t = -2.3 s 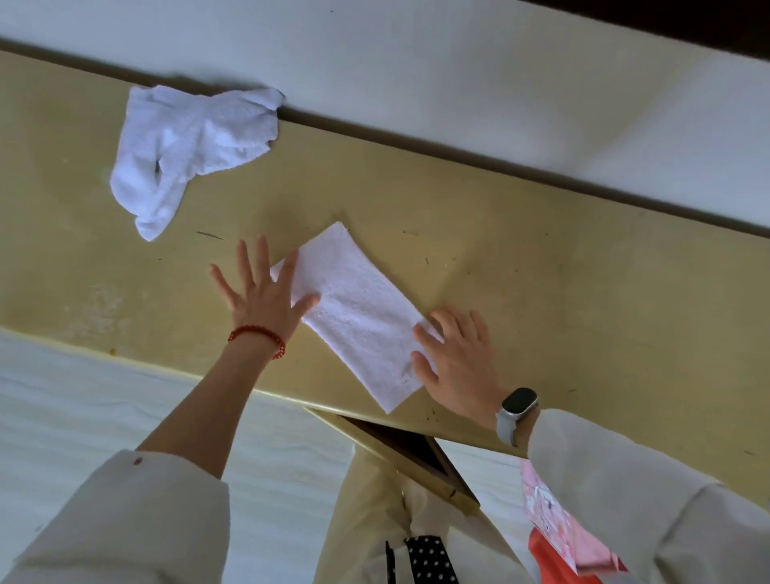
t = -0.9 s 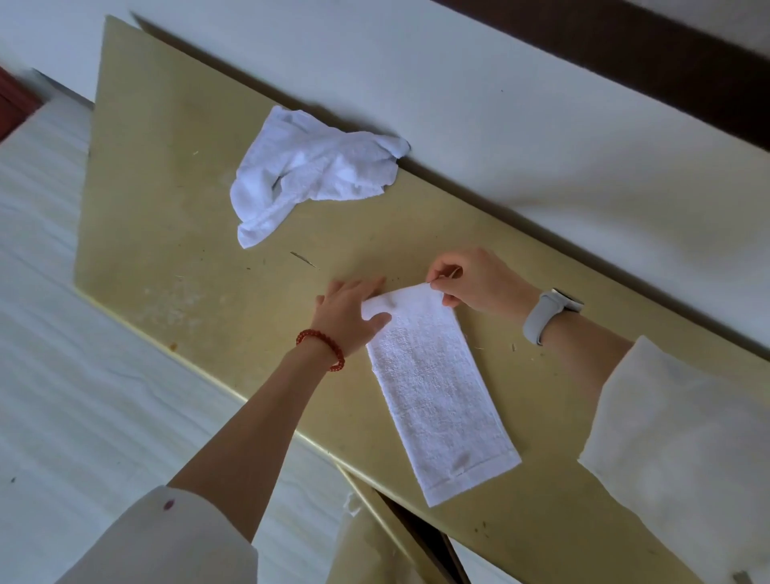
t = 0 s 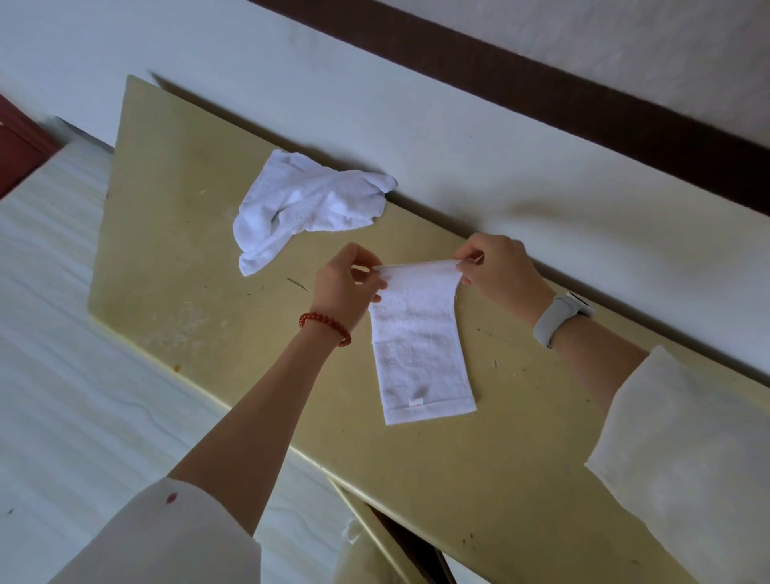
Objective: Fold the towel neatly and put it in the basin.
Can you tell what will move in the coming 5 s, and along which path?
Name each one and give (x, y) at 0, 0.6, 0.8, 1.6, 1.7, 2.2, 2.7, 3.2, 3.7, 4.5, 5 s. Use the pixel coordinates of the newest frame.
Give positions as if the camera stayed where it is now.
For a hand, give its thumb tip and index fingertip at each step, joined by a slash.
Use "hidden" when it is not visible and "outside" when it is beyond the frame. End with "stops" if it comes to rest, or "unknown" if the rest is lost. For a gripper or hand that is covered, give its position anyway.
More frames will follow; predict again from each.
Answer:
small white towel: (420, 341) (419, 362) (420, 365) (417, 368) (408, 363) (410, 361) (407, 364) (407, 362) (426, 364) (462, 388) (459, 383)
left hand: (369, 271)/(377, 267) (382, 408)/(387, 406) (383, 416)/(390, 414) (366, 392)/(371, 378) (349, 366)/(349, 351) (378, 333)/(377, 322) (383, 379)/(390, 349) (398, 380)/(381, 334) (396, 374)/(404, 352) (430, 388)/(430, 345) (431, 387)/(426, 342)
right hand: (462, 257)/(455, 258) (465, 393)/(457, 385) (471, 402)/(461, 396) (453, 393)/(440, 375) (422, 386)/(416, 355) (407, 384)/(407, 347) (423, 371)/(415, 341) (421, 365)/(414, 329) (446, 426)/(429, 401) (509, 405)/(512, 406) (484, 375)/(488, 382)

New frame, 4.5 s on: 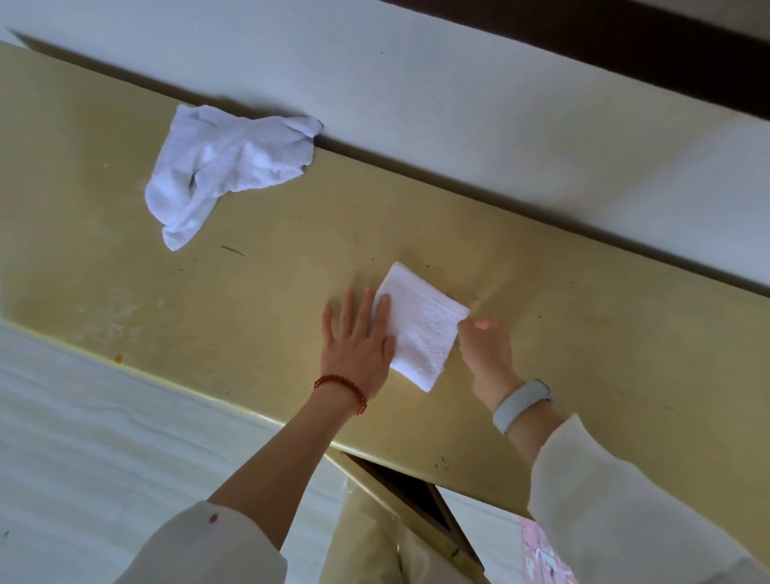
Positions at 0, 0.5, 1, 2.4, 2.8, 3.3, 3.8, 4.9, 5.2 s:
small white towel: (416, 325) (411, 322) (387, 309) hidden hidden hidden hidden hidden hidden
left hand: (386, 332)/(380, 289) (387, 331)/(376, 288) (334, 276)/(358, 298) unknown
right hand: (463, 334)/(465, 333) (434, 309)/(439, 314) (420, 272)/(411, 261) unknown

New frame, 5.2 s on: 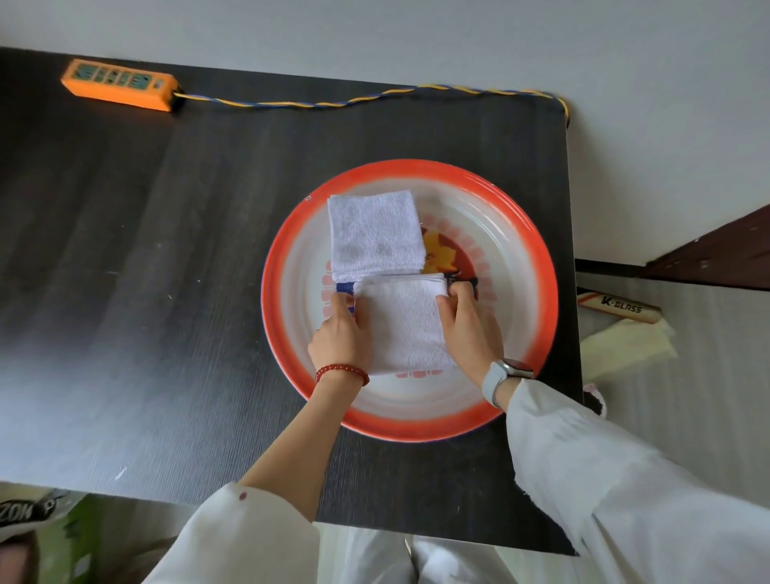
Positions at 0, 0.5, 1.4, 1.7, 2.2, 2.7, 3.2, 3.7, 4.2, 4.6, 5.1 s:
small white towel: (403, 323) (402, 324) (503, 417) hidden hidden hidden hidden hidden hidden hidden hidden
left hand: (356, 301)/(345, 305) (387, 327)/(374, 291) outside unknown
right hand: (443, 294)/(450, 293) (416, 327)/(419, 283) outside unknown

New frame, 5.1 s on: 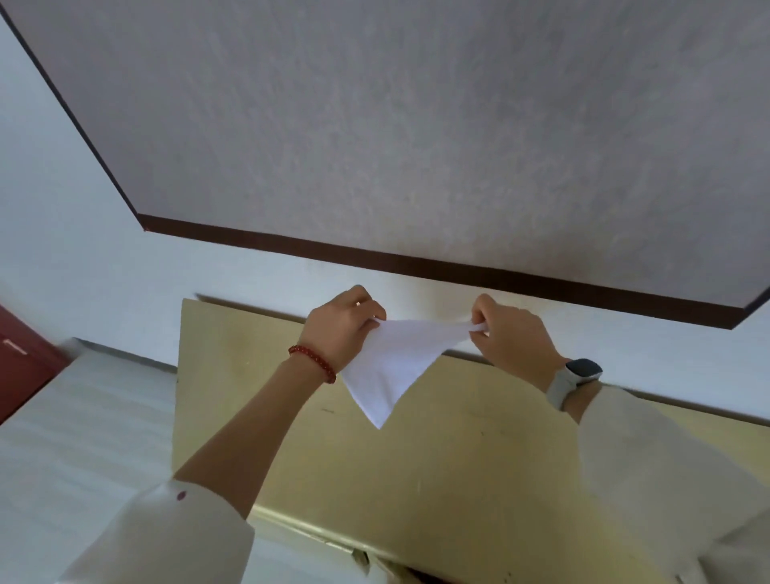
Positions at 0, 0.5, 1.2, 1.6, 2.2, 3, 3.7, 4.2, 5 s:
small white towel: (397, 359) (437, 480) (432, 380) (424, 472) (417, 463) (413, 461) (414, 460) (415, 459) (422, 457)
left hand: (368, 319)/(379, 319) (394, 507)/(392, 507) (372, 395)/(373, 391) (371, 457)/(371, 454) (352, 428)/(353, 427) (383, 429)/(386, 425) (381, 422)/(387, 426) (380, 420)/(388, 419) (399, 447)/(391, 424)
right hand: (472, 320)/(478, 322) (489, 530)/(490, 522) (505, 410)/(501, 405) (496, 465)/(488, 463) (468, 413)/(465, 416) (439, 424)/(432, 417) (430, 419)/(429, 420) (431, 413)/(431, 416) (454, 435)/(460, 415)

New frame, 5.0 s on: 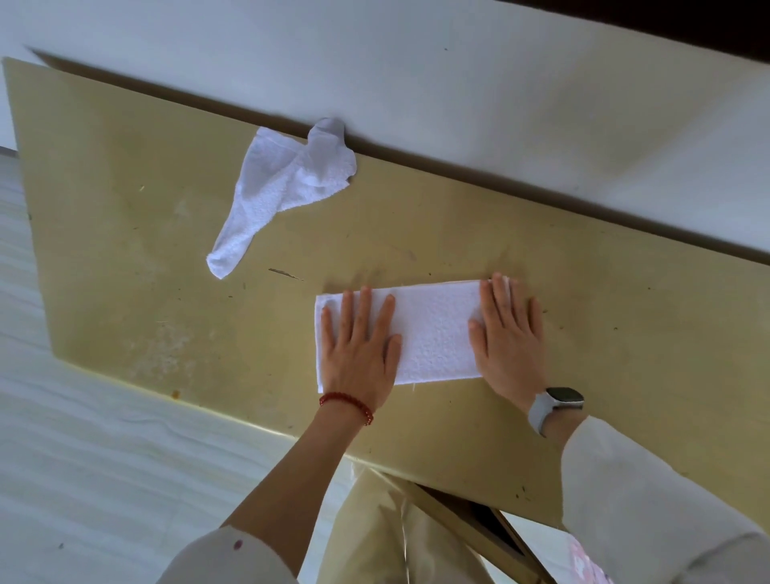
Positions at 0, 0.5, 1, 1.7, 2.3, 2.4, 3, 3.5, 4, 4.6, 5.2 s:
small white towel: (421, 334) (422, 334) (417, 330) (378, 324) (376, 330) (375, 331) (380, 331) (384, 331) (373, 331) (380, 328) (385, 328)
left hand: (390, 336)/(380, 296) (400, 352)/(395, 307) (384, 301)/(401, 309) (327, 296)/(333, 289) (322, 313)/(325, 305) (321, 313)/(326, 306) (374, 365)/(363, 326) (381, 369)/(362, 327) (360, 374)/(357, 382) (368, 350)/(369, 333) (371, 353)/(353, 321)
right hand: (475, 319)/(485, 286) (498, 328)/(516, 346) (461, 294)/(461, 294) (378, 384)/(366, 378) (380, 397)/(370, 395) (377, 399)/(368, 396) (432, 371)/(425, 317) (449, 359)/(437, 322) (451, 357)/(433, 356) (420, 343)/(407, 319) (404, 310)/(416, 322)

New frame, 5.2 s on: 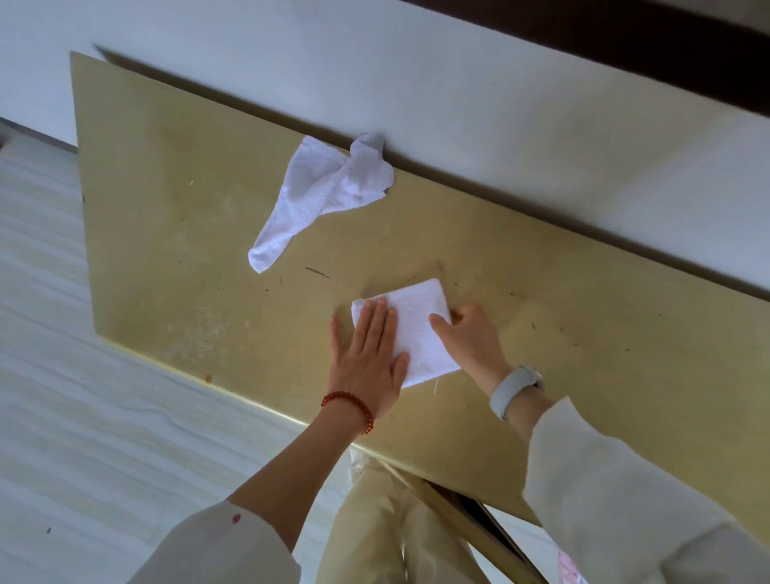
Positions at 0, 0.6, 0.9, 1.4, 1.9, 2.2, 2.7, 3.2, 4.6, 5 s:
small white towel: (411, 331) (393, 317) (308, 337) outside hidden hidden hidden hidden hidden hidden
left hand: (397, 354)/(380, 323) (391, 302)/(388, 299) (251, 308)/(274, 304) outside unknown
right hand: (431, 316)/(441, 328) (414, 293)/(413, 288) (342, 317)/(337, 316) outside unknown

